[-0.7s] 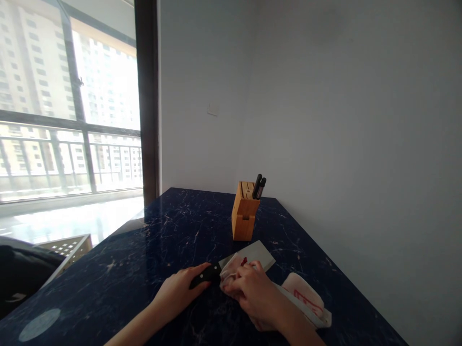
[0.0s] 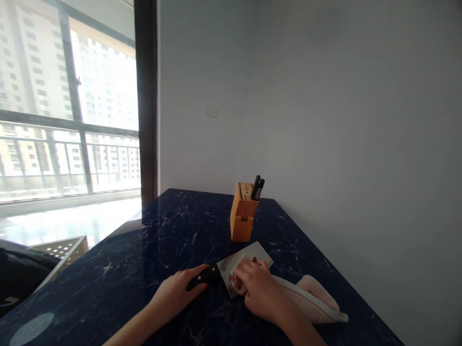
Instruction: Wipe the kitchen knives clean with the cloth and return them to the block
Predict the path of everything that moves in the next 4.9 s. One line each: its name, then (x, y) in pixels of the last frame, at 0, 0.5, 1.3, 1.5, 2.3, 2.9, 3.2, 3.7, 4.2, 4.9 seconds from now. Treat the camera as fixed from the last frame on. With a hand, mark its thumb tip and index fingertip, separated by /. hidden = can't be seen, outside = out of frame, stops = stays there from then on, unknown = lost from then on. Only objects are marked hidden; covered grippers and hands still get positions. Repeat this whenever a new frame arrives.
steel cleaver with black handle: (230, 267) (230, 267) (232, 267) (232, 267) (230, 268) (219, 258) (214, 257) (211, 255) (214, 267) (227, 269)
white cloth with red markings: (296, 293) (285, 290) (278, 291) (278, 292) (305, 302) (321, 302) (321, 302) (321, 302) (323, 304) (314, 298)
left hand: (204, 284)/(210, 267) (203, 284)/(210, 266) (204, 285)/(210, 267) (204, 284)/(210, 267) (203, 283)/(209, 265) (189, 265)/(197, 246) (185, 263)/(191, 247) (179, 262)/(181, 252) (180, 273)/(189, 265) (203, 287)/(203, 285)
right hand: (250, 292)/(238, 285) (239, 276)/(228, 264) (227, 271)/(222, 267) (228, 273)/(221, 270) (254, 271)/(250, 269) (267, 266)/(262, 263) (267, 267)/(262, 263) (269, 268)/(263, 263) (270, 262)/(268, 264) (263, 263)/(256, 260)

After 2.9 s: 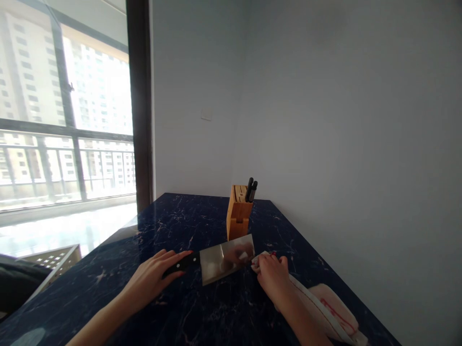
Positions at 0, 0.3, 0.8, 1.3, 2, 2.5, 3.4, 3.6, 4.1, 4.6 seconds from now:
steel cleaver with black handle: (214, 261) (209, 260) (206, 259) (209, 270) (222, 272) (225, 273) stops
white cloth with red markings: (315, 301) (315, 301) (315, 301) (317, 302) (308, 297) (274, 284) (271, 278) (286, 279) (306, 287) (273, 282)
left hand: (184, 270)/(192, 250) (180, 268)/(186, 251) (173, 267)/(176, 257) (175, 278)/(184, 270) (198, 291)/(198, 290) (204, 297)/(202, 292) (205, 297)/(205, 290) stops
right hand: (262, 268)/(258, 265) (262, 269)/(258, 264) (264, 270)/(259, 265) (266, 263)/(264, 265) (258, 265)/(251, 261) (229, 269)/(220, 266) (232, 269)/(217, 259) (249, 262)/(235, 253) (265, 263)/(255, 255) (232, 275)/(218, 268)

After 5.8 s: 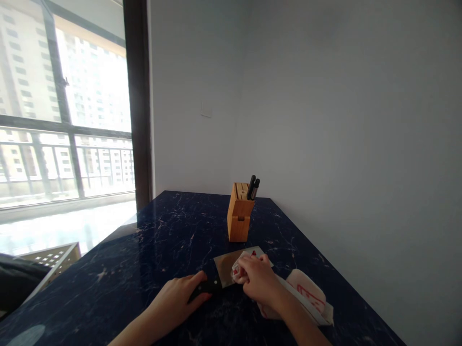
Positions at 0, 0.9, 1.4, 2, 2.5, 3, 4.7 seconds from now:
white cloth with red markings: (291, 290) (312, 283) (314, 286) (310, 293) (303, 288) (274, 282) hidden
right hand: (246, 281)/(240, 278) (266, 263)/(264, 263) (269, 258)/(266, 257) (262, 254)/(257, 249) (256, 258)/(246, 247) (232, 268)/(217, 255) unknown

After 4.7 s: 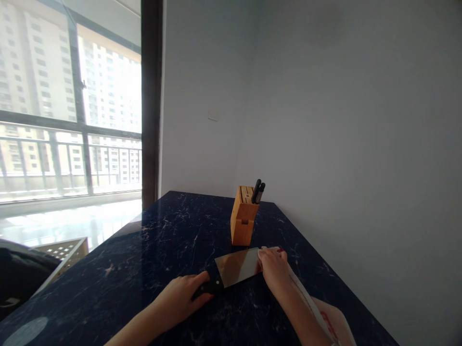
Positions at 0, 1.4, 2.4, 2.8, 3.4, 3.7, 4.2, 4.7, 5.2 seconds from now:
white cloth with red markings: hidden (284, 298) (284, 300) (285, 299) (287, 302) (286, 304) (285, 305) (285, 307) (288, 309)

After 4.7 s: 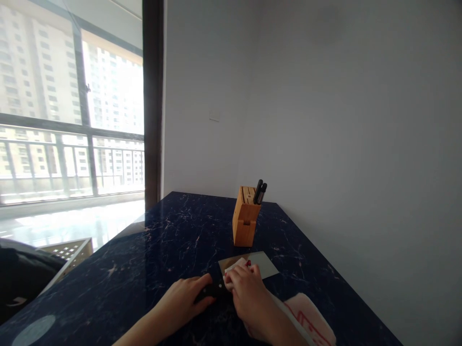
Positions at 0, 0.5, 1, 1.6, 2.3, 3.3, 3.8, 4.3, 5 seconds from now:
steel cleaver with black handle: (233, 274) (234, 274) (232, 273) (205, 258) (218, 228) (193, 242) (190, 264) (173, 250) (176, 252)
white cloth with red markings: (289, 311) (291, 313) (297, 313) (293, 308) (291, 305) (291, 305) (291, 305) (277, 294) (269, 267)
left hand: (212, 297)/(211, 291) (212, 297)/(211, 292) (213, 310)/(213, 287) (184, 264)/(181, 272) (190, 261)/(197, 267) (185, 252)/(197, 254) (190, 254)/(189, 273) (180, 246)/(175, 269) (185, 248)/(179, 269)
right hand: (234, 289)/(225, 283) (236, 293)/(227, 287) (242, 288)/(237, 289) (246, 273)/(239, 268) (219, 293)/(221, 285) (219, 293)/(219, 305) (237, 299)/(239, 303) (266, 287)/(262, 287) (247, 275)/(240, 274)

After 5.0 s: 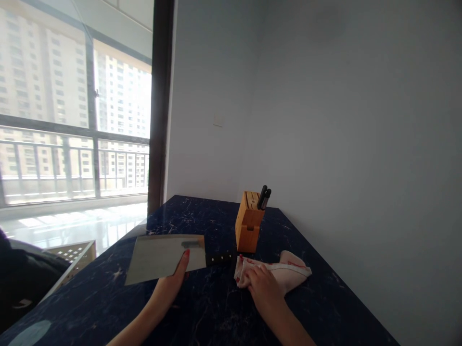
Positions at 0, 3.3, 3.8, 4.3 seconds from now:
steel cleaver with black handle: (182, 257) (204, 273) stops
white cloth with red markings: (274, 274) (276, 284) (278, 284) (292, 284)
left hand: (191, 253)/(185, 273) (221, 269)/(229, 271) (227, 271)/(229, 264) (213, 274)/(200, 308)
right hand: (251, 282)/(245, 280) (242, 275)/(236, 273) (239, 270)/(234, 265) (257, 267)/(251, 260)

